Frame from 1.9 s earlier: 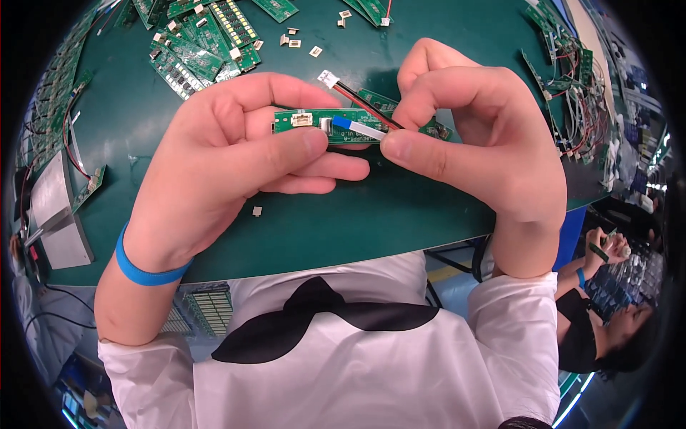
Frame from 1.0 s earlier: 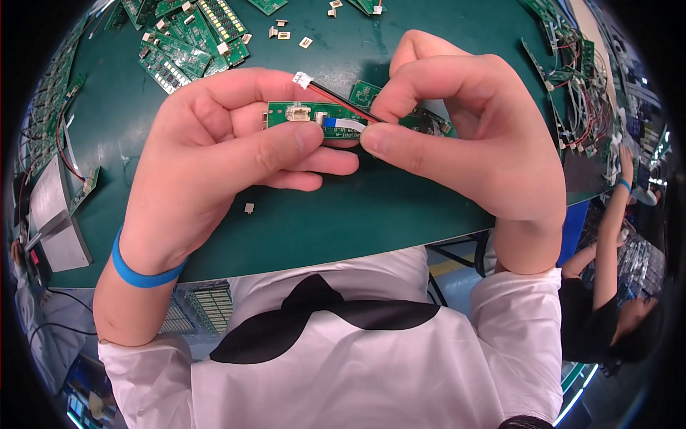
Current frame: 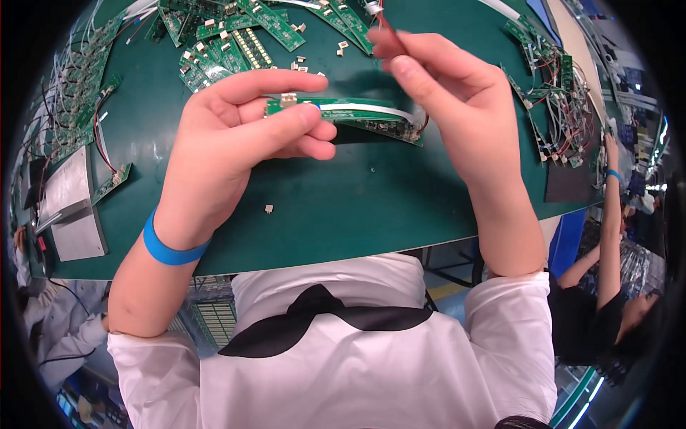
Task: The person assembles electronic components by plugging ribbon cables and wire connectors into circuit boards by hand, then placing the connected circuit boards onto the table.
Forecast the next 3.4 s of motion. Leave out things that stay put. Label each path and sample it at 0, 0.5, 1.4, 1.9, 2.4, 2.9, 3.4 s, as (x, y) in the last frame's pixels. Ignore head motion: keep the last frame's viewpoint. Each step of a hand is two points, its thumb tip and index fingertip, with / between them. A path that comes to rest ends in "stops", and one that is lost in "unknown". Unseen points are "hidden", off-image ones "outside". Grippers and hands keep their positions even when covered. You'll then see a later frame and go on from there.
long green circuit board: (338, 109) (326, 101) (324, 135) (324, 123) (331, 125) (321, 120) (314, 121)
green board with ribbon cable and red-black wire: (388, 129) (367, 130) (391, 114) hidden hidden hidden hidden
left hand: (306, 116)/(316, 90) (320, 138)/(331, 50) (325, 160)/(342, 62) (309, 142)/(331, 70) (315, 146)/(344, 66) (313, 142)/(333, 67) (304, 132)/(326, 47)
right hand: (402, 62)/(379, 36) (384, 110)/(370, 96) (376, 156)/(356, 130) (371, 144)/(358, 121) (368, 140)/(359, 125) (352, 132)/(345, 118) (358, 127)/(355, 111)

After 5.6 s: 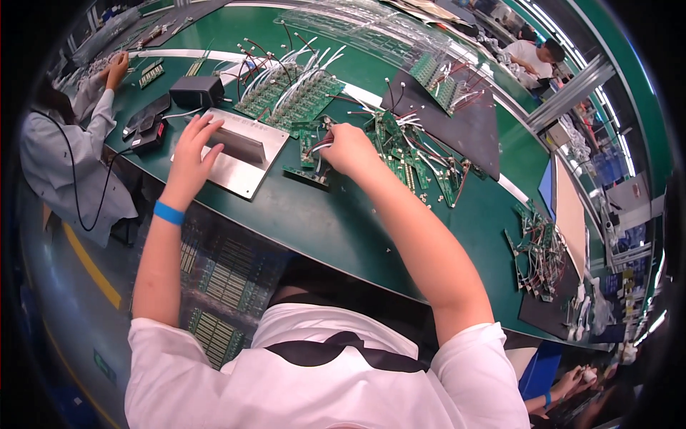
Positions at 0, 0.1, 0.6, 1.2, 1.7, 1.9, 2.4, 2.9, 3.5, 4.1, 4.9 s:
pair of green boards joined by cables: (314, 159) (316, 162) (424, 211) (559, 313) (575, 301) (578, 285) hidden hidden hidden hidden hidden
left hand: (217, 145)/(220, 122) (218, 143)/(222, 125) (218, 135)/(220, 109) (343, 228)/(357, 213) (347, 228)/(358, 213) (345, 226)/(354, 211) (352, 227)/(359, 214) (374, 168)/(375, 150) (387, 158)/(385, 147) (365, 212)/(370, 189) (431, 213)/(436, 203)
right hand: (320, 151)/(330, 132) (327, 149)/(332, 147) (427, 191)/(418, 182) (580, 310)/(578, 302) (590, 293)/(588, 297) (592, 270)/(590, 277) (571, 251)/(573, 252) (576, 238)/(583, 239) (421, 197)/(424, 175) (387, 247)/(393, 218) (442, 218)/(436, 218)

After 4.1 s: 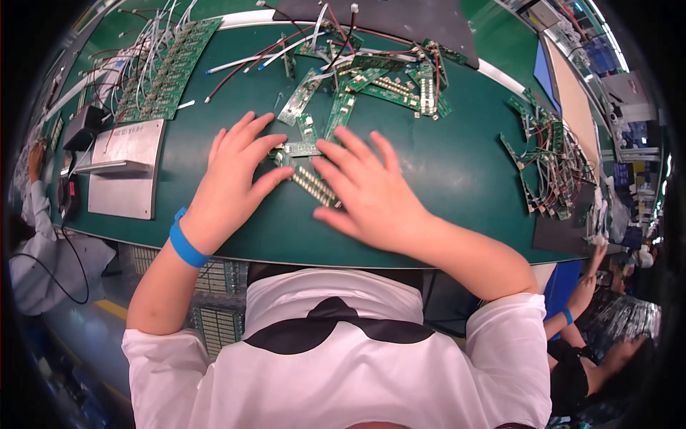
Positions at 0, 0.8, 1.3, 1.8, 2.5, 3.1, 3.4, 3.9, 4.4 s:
long green circuit board: hidden (400, 157) (389, 142) (384, 182) (391, 186) (378, 164) (374, 156) (369, 146) (361, 129)
green board with red-black wire: (450, 54) (450, 54) (450, 54) (450, 54) (450, 54) (450, 54) (444, 51) (484, 78) (460, 164)
left hand: (280, 170)/(275, 138) (366, 149)/(370, 131) (345, 133)/(359, 120) (346, 189)/(362, 184) (346, 194)/(358, 195) (355, 173)/(360, 152) (355, 156)/(359, 143) (351, 146)/(355, 134) (344, 126)/(345, 118)
right hand: (326, 207)/(319, 167) (389, 152)/(382, 151) (395, 144)/(392, 146) (381, 174)/(372, 177) (386, 173)/(378, 188) (446, 109)/(433, 96) (442, 85)/(434, 77) (542, 68)/(540, 58) (528, 101)/(524, 87)

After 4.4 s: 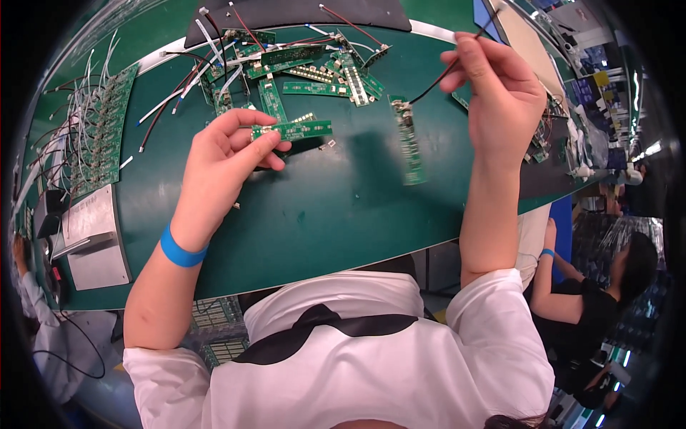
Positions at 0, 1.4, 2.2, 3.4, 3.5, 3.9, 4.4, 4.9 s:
long green circuit board: (294, 131) hidden (302, 138) (311, 153) (312, 156) (318, 145) (317, 166) (312, 164)
green board with red-black wire: (407, 139) (137, 194) stops
green board with ribbon cable and red-black wire: hidden hidden hidden (412, 106) (403, 115) (400, 159) (368, 145) (368, 157)
left hand: (274, 134)/(276, 124) (294, 141)/(293, 120) (294, 144)/(287, 130) (291, 167)/(290, 149) (294, 168)/(293, 151) (292, 160)/(294, 146) (297, 170)/(301, 151) (298, 169)/(299, 149)
right hand: (470, 47)/(461, 34) (115, 165)/(117, 160) unknown

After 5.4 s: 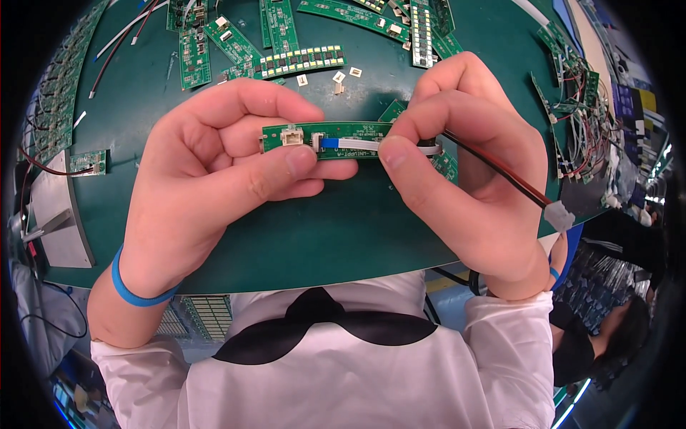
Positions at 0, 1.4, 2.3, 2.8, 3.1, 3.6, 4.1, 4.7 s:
long green circuit board: (328, 139) (253, 103) (298, 183) (314, 187) (300, 191) (529, 155) hidden hidden
green board with ribbon cable and red-black wire: (431, 146) (401, 180) (454, 123) (474, 100) (470, 82) (520, 33) hidden hidden
left hand: (304, 148)/(311, 106) (257, 128)/(263, 46) (328, 253)/(345, 109) (326, 250)/(362, 137) (311, 223)/(345, 133) (276, 140)/(278, 44) (213, 43)/(237, 19) (233, 73)/(221, 99)
right hand: (396, 159)/(399, 147) (607, 103)/(460, 55) (363, 183)/(362, 165) (382, 207)/(373, 173) (360, 195)/(349, 178) (577, 89)/(547, 95) (600, 91)/(592, 99) (374, 6)/outside

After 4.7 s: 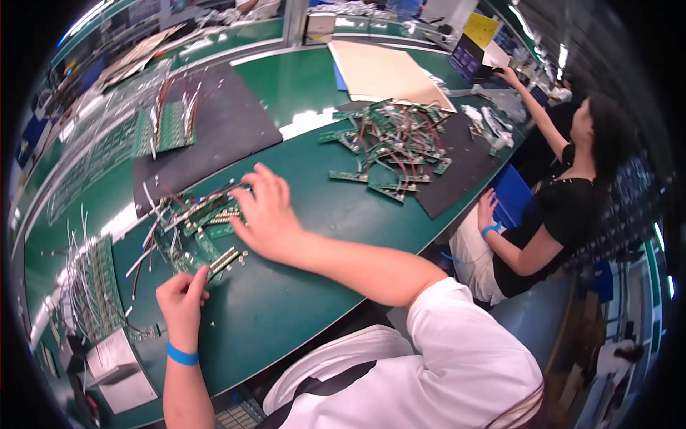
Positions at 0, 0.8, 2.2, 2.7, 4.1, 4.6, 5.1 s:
green board with red-black wire: (144, 332) hidden (168, 343) (183, 380) (194, 379) (197, 375) (201, 360)
loose white ribbon cable: (129, 307) (129, 307) (129, 307) (130, 308) (177, 327) stops
green circuit board with LED rows: (220, 263) (220, 263) (220, 263) (220, 263) (222, 260) (257, 222) (269, 230)
left hand: (205, 271)/(206, 283) (151, 324)/(143, 304) (166, 349)/(163, 332) (183, 383)/(166, 365) (178, 387)/(174, 361) (188, 380)/(178, 352) (198, 364)/(187, 334)
right hand: (237, 218)/(239, 192) (263, 202)/(272, 193) (193, 332)/(184, 321) (148, 327)/(135, 299) (229, 259)/(222, 248) (262, 230)/(266, 217) (185, 273)/(180, 249)

